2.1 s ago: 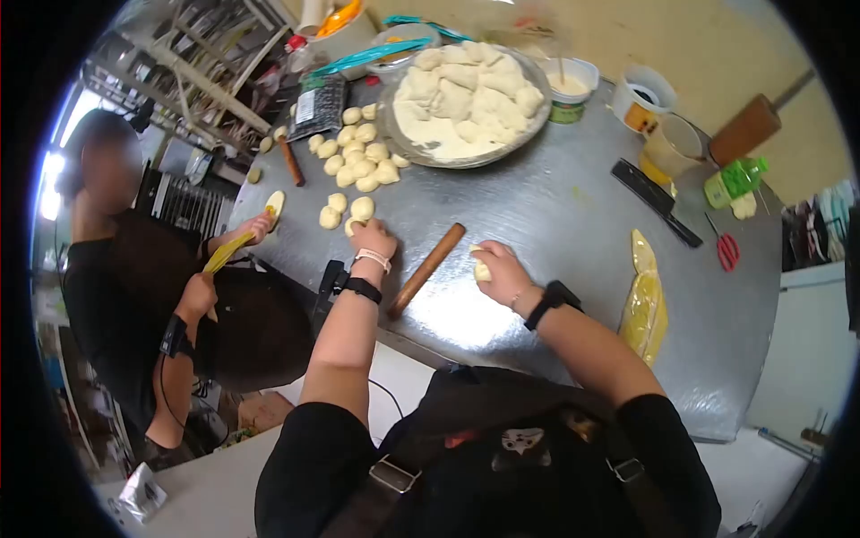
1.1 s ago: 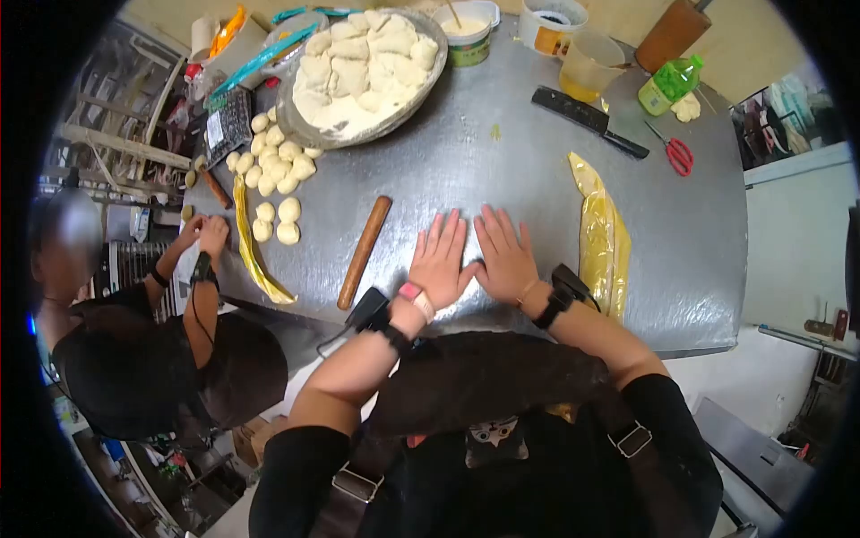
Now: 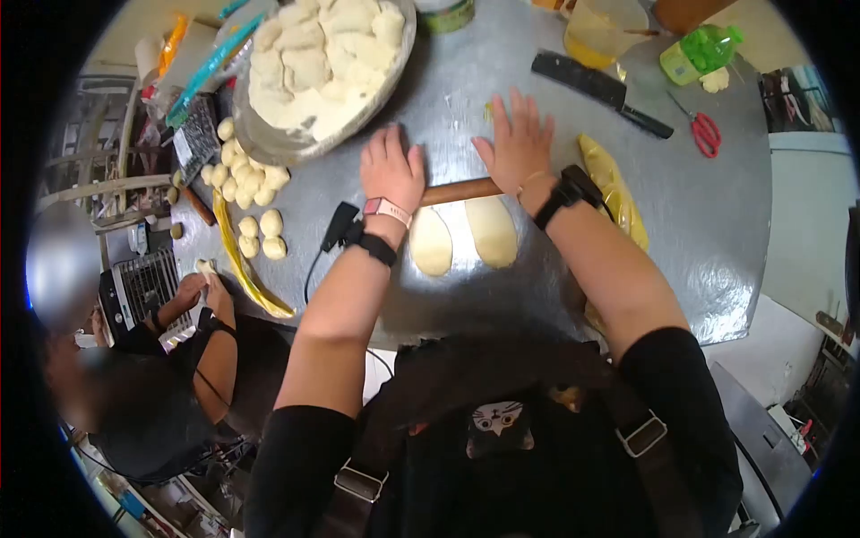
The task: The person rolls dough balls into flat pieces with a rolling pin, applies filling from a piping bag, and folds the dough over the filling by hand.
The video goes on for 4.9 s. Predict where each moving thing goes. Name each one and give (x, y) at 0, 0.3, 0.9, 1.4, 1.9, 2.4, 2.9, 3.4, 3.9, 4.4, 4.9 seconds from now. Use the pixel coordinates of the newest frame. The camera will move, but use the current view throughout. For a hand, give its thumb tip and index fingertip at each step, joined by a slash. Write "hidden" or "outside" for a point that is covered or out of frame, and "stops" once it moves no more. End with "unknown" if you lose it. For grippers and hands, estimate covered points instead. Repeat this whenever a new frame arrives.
wooden rolling pin: (457, 191) (450, 177) (483, 291) (368, 251) (337, 248) (340, 253) (339, 253) (338, 253) (337, 256) stops
full yellow piping bag: (614, 199) (614, 199) (614, 199) (603, 229) (590, 226) (586, 255) (578, 295) (574, 288) (488, 280) (546, 278) (584, 264)
dough piece: (430, 242) (430, 242) (430, 242) (430, 242) (430, 242) (430, 242) (430, 242) (430, 242) (430, 242) (430, 242) (436, 282)
left hand: (420, 164)/(405, 149) (426, 195)/(420, 169) (469, 305)/(445, 263) (380, 304)/(361, 293) (349, 295)/(327, 287) (355, 302)/(328, 291) (354, 304)/(329, 291) (353, 305)/(329, 291) (352, 306)/(328, 292) (414, 252)/(406, 240) (418, 288)/(423, 277)
right hand: (481, 158)/(498, 118) (492, 192)/(486, 167) (504, 298)/(521, 251) (604, 266)/(638, 222) (578, 237)/(591, 203) (536, 237)/(544, 205) (517, 272)/(537, 259) (522, 270)/(545, 257) (444, 275)/(464, 263) (505, 218)/(523, 200) (449, 282)/(445, 276)

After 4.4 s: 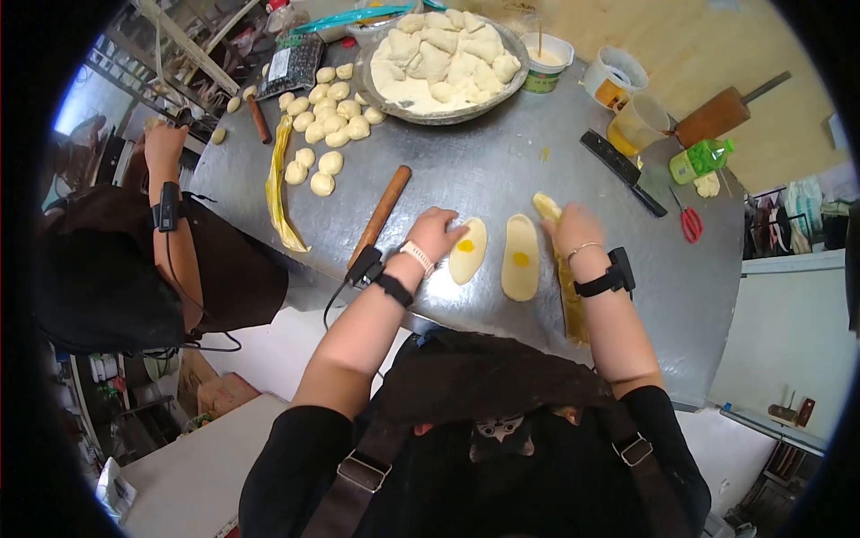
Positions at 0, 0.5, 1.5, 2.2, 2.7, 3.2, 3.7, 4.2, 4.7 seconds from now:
full yellow piping bag: (567, 269) (642, 275) stops
larger dough piece: (520, 257) (520, 257) (520, 257) (519, 260) (515, 279) (519, 282) (521, 280) (528, 285) (434, 108)
left hand: (459, 229)/(454, 218) (451, 259)/(460, 251) (450, 291)/(457, 271) (506, 215)/(502, 212) (490, 318)/(507, 303) (504, 286)/(515, 266) (538, 267)/(519, 256) (527, 298)/(518, 289) (429, 97)/(424, 92)
right hand: (545, 221)/(559, 214) (482, 260)/(479, 255) (478, 294)/(481, 269) (529, 220)/(531, 215) (532, 327)/(526, 310) (542, 285)/(543, 263) (563, 267)/(565, 241) (577, 234)/(588, 214) (578, 234)/(588, 214)

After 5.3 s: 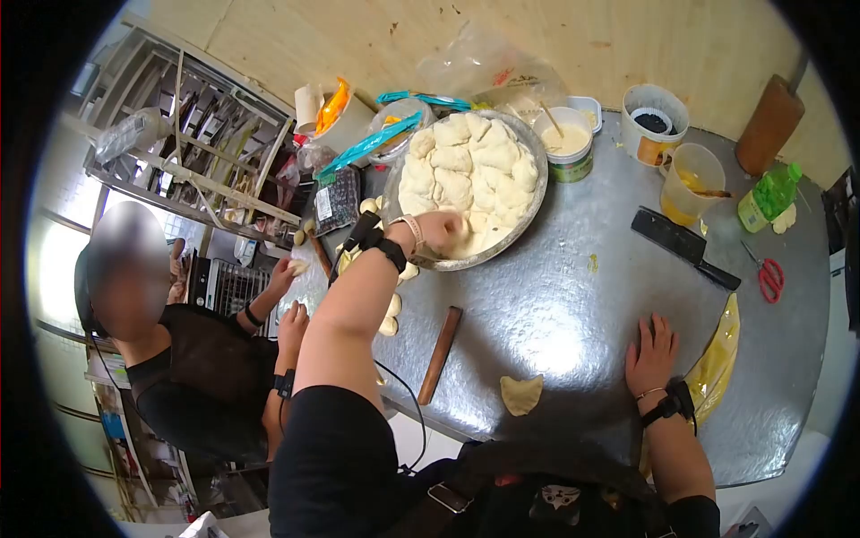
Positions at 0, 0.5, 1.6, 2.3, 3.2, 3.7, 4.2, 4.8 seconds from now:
full yellow piping bag: (714, 366) (714, 366) (714, 366) (714, 366) (714, 366) (714, 366) (714, 366) (649, 407)
dough piece: (521, 394) (521, 394) (521, 394) (521, 394) (527, 416) (452, 225) hidden hidden
left hand: (444, 238)/(457, 233) (467, 246)/(463, 244) (463, 230)/(450, 222) (528, 317)/(526, 291) (519, 425)/(522, 413) (450, 232)/(448, 231) (469, 241)/(466, 244) (436, 139)/(405, 124)
right hand: (635, 347)/(645, 322) (635, 348)/(644, 322) (633, 348)/(642, 324) (632, 347)/(642, 324) (632, 347)/(642, 322) (632, 346)/(642, 321) (635, 347)/(647, 322) (664, 395)/(683, 375)

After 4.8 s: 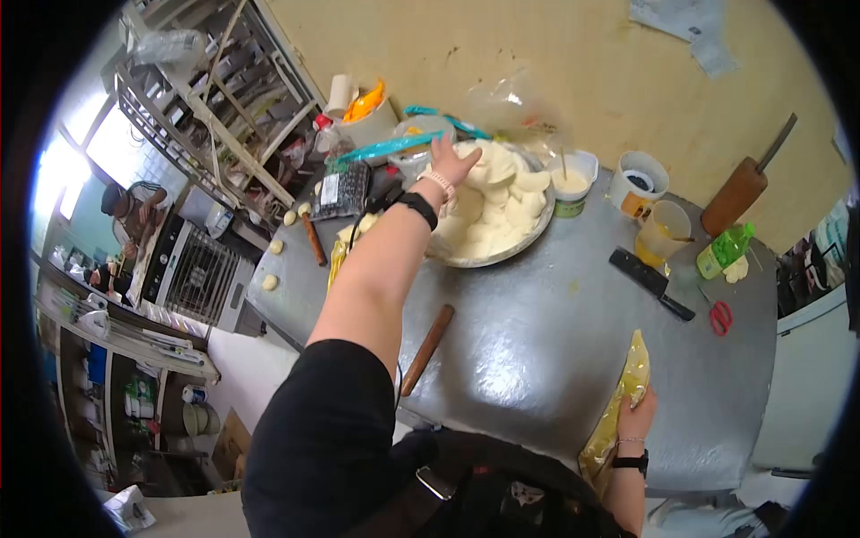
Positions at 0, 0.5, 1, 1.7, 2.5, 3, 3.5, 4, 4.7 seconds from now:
wooden rolling pin: (426, 350) (426, 350) (426, 350) (447, 351) (441, 352) (483, 343) stops
full yellow piping bag: (621, 403) (551, 411) stops
thin yellow piping bag: (336, 262) (336, 262) (291, 275) (225, 237) hidden hidden hidden hidden hidden
dough piece: (381, 295) (381, 295) (381, 295) (381, 295) (381, 295) (381, 295) (359, 322) (401, 341) (437, 349)
dough piece: (374, 313) (374, 313) (374, 313) (374, 313) (374, 313) (374, 313) (352, 328) (381, 330) (386, 327)
pair of stuck-together dough balls: (353, 294) (353, 294) (353, 294) (353, 294) (353, 294) (323, 291) (298, 289) stops
left hand: (473, 154)/(446, 135) (330, 306)/(316, 290) (285, 300)/(296, 273) (221, 249)/(218, 248) (232, 230)/(218, 223) (362, 313)/(363, 277) (294, 297)/(298, 273) (375, 336)/(390, 323) (385, 340)/(393, 322)
right hand: (630, 398)/(647, 382) (373, 346)/(391, 323) (295, 337)/(313, 320) (417, 379)/(449, 361) (409, 372)/(415, 370) (392, 335)/(409, 313) (357, 335)/(353, 314) (391, 343)/(403, 326) (427, 352)/(428, 334)

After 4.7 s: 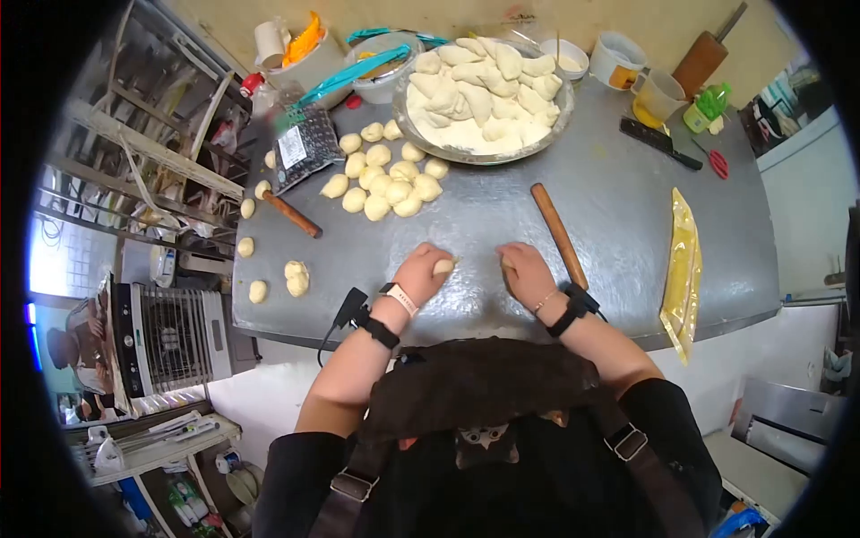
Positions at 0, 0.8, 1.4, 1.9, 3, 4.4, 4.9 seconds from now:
wooden rolling pin: (559, 237) (559, 237) (519, 241) (481, 230) (480, 336) (371, 263) (371, 263)
full yellow piping bag: (681, 272) (681, 272) (681, 272) (681, 272) (681, 272) (549, 288) (557, 283)
left hand: (449, 280)/(449, 256) (469, 276)/(456, 241) (444, 290)/(446, 248) (455, 200)/(434, 170) (439, 333)/(452, 320) (354, 298)/(346, 282) (355, 298)/(346, 282)
right hand: (505, 271)/(498, 251) (484, 278)/(489, 249) (549, 273)/(556, 256) (511, 206)/(532, 179) (601, 253)/(653, 230) (518, 285)/(526, 270) (521, 278)/(527, 268)

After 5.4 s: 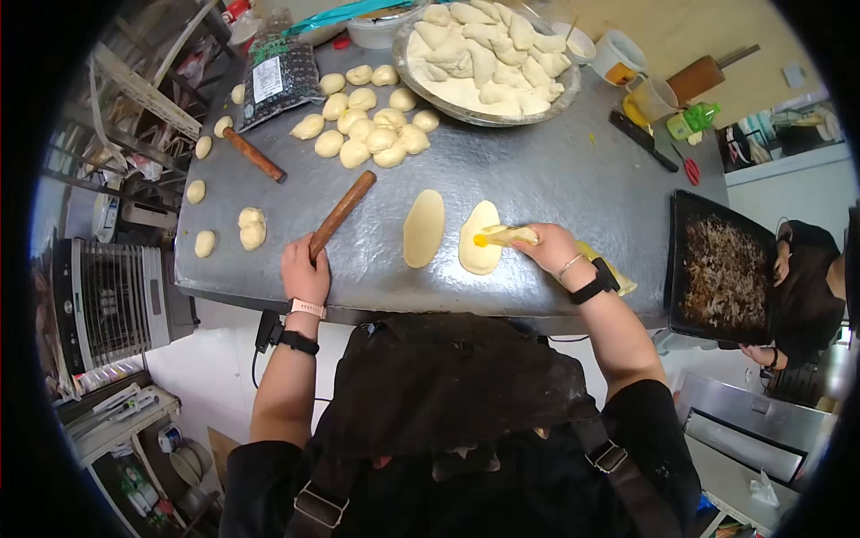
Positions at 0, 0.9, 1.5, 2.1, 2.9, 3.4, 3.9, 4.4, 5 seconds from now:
full yellow piping bag: (558, 252) (515, 219) (546, 199) (546, 199) (546, 199) (569, 215) (551, 224) stops
large metal bowl of flour and folded dough: (488, 62) (488, 62) (488, 62) (488, 62) (593, 147) (625, 178) stops
dough piece: (481, 238) (481, 238) (481, 238) (481, 238) (481, 238) (481, 238) (482, 242) (477, 256) (482, 255)
dough piece: (423, 229) (423, 229) (423, 240) (425, 249) (425, 249) (425, 249) (425, 249) (425, 249) hidden
left hand: (321, 254)/(313, 235) (394, 222)/(392, 204) (410, 276)/(420, 260) (397, 255)/(406, 230) (520, 158)/(505, 126) (532, 145)/(525, 132) (485, 216)/(484, 209) (457, 281)/(462, 259) (458, 248)/(459, 239)
right hand: (512, 244)/(517, 237) (466, 214)/(474, 209) (437, 273)/(434, 259) (527, 133)/(535, 135) (635, 216)/(627, 214) (574, 263)/(570, 285) (502, 219)/(504, 215) (490, 282)/(494, 261) (505, 267)/(507, 244)

